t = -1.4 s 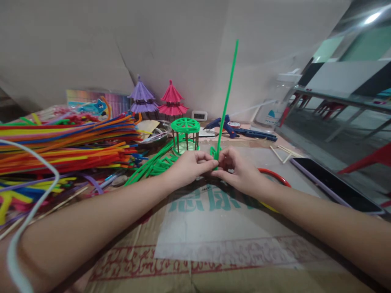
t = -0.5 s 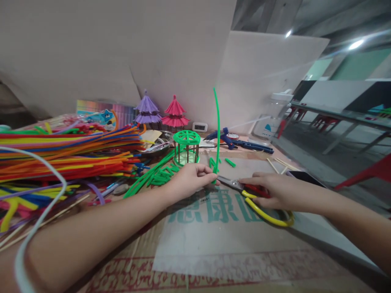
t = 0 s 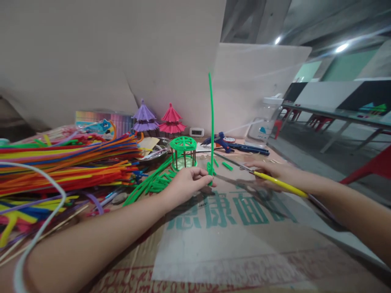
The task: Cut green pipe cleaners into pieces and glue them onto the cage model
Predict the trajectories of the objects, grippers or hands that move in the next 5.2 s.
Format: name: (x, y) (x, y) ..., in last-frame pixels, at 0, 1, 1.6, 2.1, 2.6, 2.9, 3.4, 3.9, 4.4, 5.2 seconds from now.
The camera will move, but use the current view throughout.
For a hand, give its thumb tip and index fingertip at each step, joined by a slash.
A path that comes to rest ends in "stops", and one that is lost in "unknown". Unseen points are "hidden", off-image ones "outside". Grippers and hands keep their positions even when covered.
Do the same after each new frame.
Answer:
long green pipe cleaner: (213, 126) (222, 127) (226, 123) (227, 123) (226, 125) (225, 121) (225, 127) (229, 102) (229, 106) (221, 141)
red and yellow handled scissors: (252, 194) (262, 187) stops

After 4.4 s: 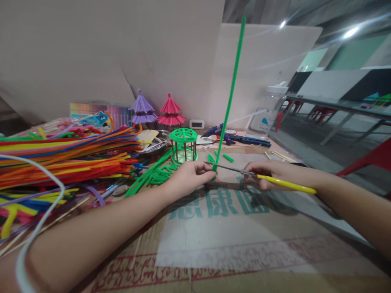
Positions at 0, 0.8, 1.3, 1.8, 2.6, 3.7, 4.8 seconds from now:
long green pipe cleaner: (232, 93) (223, 131) (237, 99) (236, 102) (225, 114) (219, 138) (205, 146)
red and yellow handled scissors: (263, 177) (263, 177) (263, 177) (262, 178) (263, 177) (264, 178) (244, 192)
left hand: (218, 174)/(215, 179) (218, 173)/(217, 179) (217, 174)/(215, 179) (218, 174)/(216, 179) (218, 174)/(216, 180) (217, 174)/(217, 179) (213, 165)/(208, 171)
right hand: (255, 188)/(247, 180) (255, 188)/(247, 180) (257, 188)/(249, 181) (255, 188)/(248, 181) (257, 188)/(249, 181) (254, 186)/(249, 183) (231, 178)/(226, 174)

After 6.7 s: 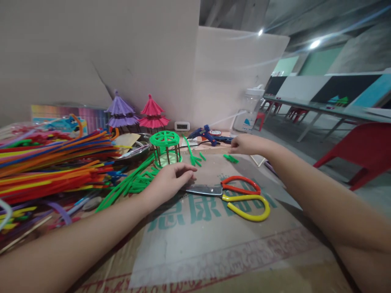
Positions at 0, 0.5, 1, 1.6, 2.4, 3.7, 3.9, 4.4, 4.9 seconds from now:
red and yellow handled scissors: (227, 193) (228, 194) (224, 168) (206, 149) (223, 194) stops
short green pipe cleaner piece: (198, 160) (198, 160) (198, 160) (198, 160) (198, 160) (196, 159) (205, 159) (226, 156) hidden
left hand: (195, 172)/(197, 172) (204, 193)/(203, 188) (193, 173)/(194, 177) (184, 162)/(185, 170) (206, 197)/(199, 188) (205, 192)/(200, 188) stops
right hand: (230, 154)/(234, 155) (239, 156)/(233, 163) (243, 168)/(239, 183) (231, 169)/(233, 179) (206, 160)/(207, 160) (200, 159)/(200, 157) (212, 158)/(211, 158) (231, 161)/(234, 164) (198, 156)/(202, 157)

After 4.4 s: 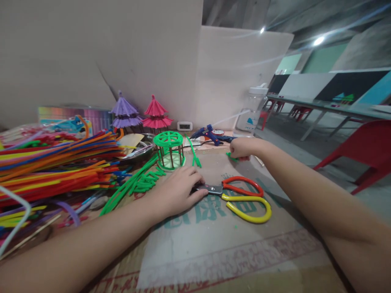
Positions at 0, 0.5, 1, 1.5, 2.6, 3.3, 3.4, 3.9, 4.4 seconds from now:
short green pipe cleaner piece: (198, 164) (198, 164) (201, 165) (230, 154) hidden hidden hidden hidden hidden
right hand: (234, 159)/(238, 162) (201, 155)/(205, 156) (208, 164)/(209, 165) (234, 155)/(239, 156) (199, 154)/(195, 155) (197, 155)/(192, 157) (198, 155)/(193, 156) (203, 173)/(202, 171) (239, 153)/(245, 154)

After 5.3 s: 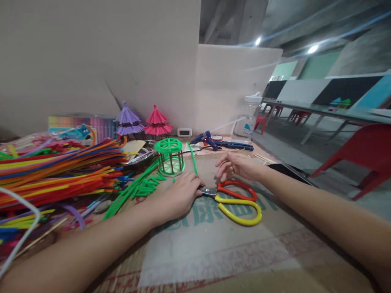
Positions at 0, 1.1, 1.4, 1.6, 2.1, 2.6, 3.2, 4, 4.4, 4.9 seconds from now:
red and yellow handled scissors: (222, 195) (212, 181) (209, 173) (207, 171) (207, 174) (203, 176) (203, 176) (204, 175) (209, 178) (223, 189)
left hand: (202, 190)/(204, 190) (200, 183)/(197, 185) (198, 178)/(194, 175) (196, 177)/(194, 174) (198, 180)/(195, 176) (196, 179)/(193, 175) (197, 180)/(194, 177) (196, 179)/(193, 177) (201, 183)/(198, 178) (206, 190)/(204, 177)
right hand: (225, 156)/(218, 167) (246, 163)/(242, 174) (256, 198)/(258, 216) (237, 217)/(219, 192) (215, 235)/(196, 205) (214, 277)/(188, 230) (249, 203)/(230, 209) (299, 194)/(273, 224) (250, 194)/(249, 198) (228, 196)/(215, 182)

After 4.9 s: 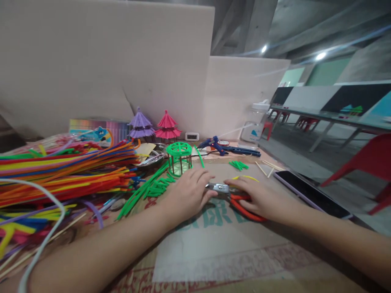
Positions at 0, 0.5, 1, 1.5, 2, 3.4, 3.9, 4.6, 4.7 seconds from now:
long green pipe cleaner: (200, 158) (200, 158) (200, 163) (202, 168) (204, 167) (205, 165) (205, 169) stops
red and yellow handled scissors: (233, 192) (254, 185) (262, 184) stops
bunch of short green pipe cleaner pieces: (159, 187) (159, 187) (159, 187) (160, 188) (167, 186) (193, 181) stops
small bunch of short green pipe cleaner pieces: hidden hidden hidden hidden hidden (168, 191) (168, 191) (204, 192) (204, 192)
left hand: (215, 193)/(213, 179) (169, 170)/(173, 173) (154, 176)/(159, 176) (154, 202)/(171, 180) (167, 190)/(172, 189) (168, 197)/(170, 185) (164, 194)/(168, 190) (166, 179)/(164, 178) (156, 183)/(154, 182)
right hand: (237, 200)/(224, 186) (257, 188)/(252, 183) (204, 173)/(212, 172) (215, 179)/(218, 182) (217, 180)/(219, 183) stops

